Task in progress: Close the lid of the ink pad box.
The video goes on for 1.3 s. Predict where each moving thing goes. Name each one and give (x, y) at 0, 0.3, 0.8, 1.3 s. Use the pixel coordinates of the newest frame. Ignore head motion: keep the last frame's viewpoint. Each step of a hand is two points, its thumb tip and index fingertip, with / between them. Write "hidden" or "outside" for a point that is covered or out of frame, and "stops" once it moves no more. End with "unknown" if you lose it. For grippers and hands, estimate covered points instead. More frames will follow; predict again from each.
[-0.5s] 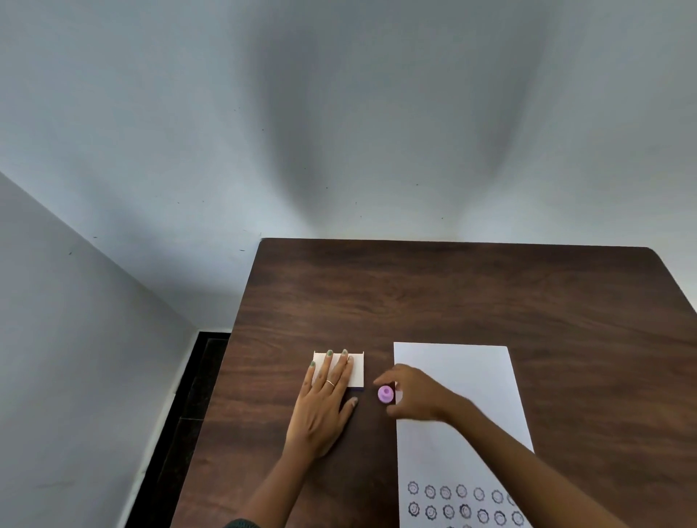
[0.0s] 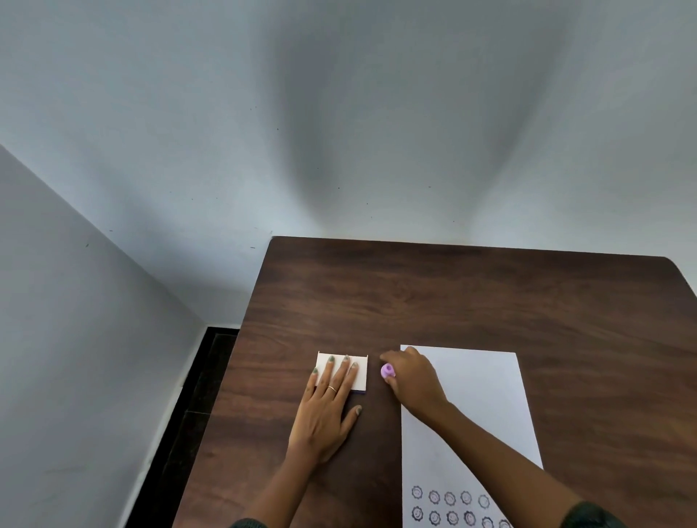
right hand: (385, 360)/(383, 355) (376, 361)/(375, 351) (428, 392)/(441, 366) (423, 395)/(443, 370)

